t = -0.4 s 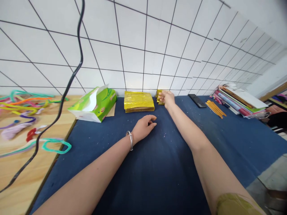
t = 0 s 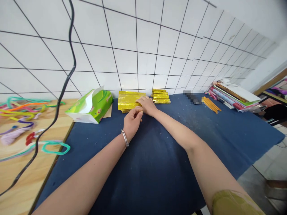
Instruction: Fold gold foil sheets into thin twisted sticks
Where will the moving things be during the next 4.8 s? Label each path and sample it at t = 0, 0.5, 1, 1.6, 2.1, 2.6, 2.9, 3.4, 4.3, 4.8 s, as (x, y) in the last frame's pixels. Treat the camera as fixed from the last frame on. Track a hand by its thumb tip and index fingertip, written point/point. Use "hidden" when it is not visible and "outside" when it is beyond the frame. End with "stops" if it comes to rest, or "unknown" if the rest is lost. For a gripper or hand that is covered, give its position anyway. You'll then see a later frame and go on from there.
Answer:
gold foil sheet with tan backing: (130, 99) (132, 99) (131, 93) (141, 114) (156, 128) (144, 130) (143, 133) (141, 143) (142, 138) (142, 140)
left hand: (142, 113)/(143, 111) (135, 110)/(136, 109) (122, 106)/(111, 96) (132, 107)/(131, 111) (143, 118)/(141, 119) (136, 125)/(132, 123) (119, 138)/(130, 122) (131, 141)/(130, 143) (130, 137)/(127, 137) (129, 134)/(124, 135)
right hand: (137, 106)/(137, 102) (139, 105)/(139, 106) (143, 100)/(143, 102) (153, 111)/(151, 107) (167, 115)/(164, 113) (159, 132)/(150, 131) (156, 133)/(151, 132) (152, 136)/(150, 135) (153, 133)/(154, 133) (156, 132)/(155, 134)

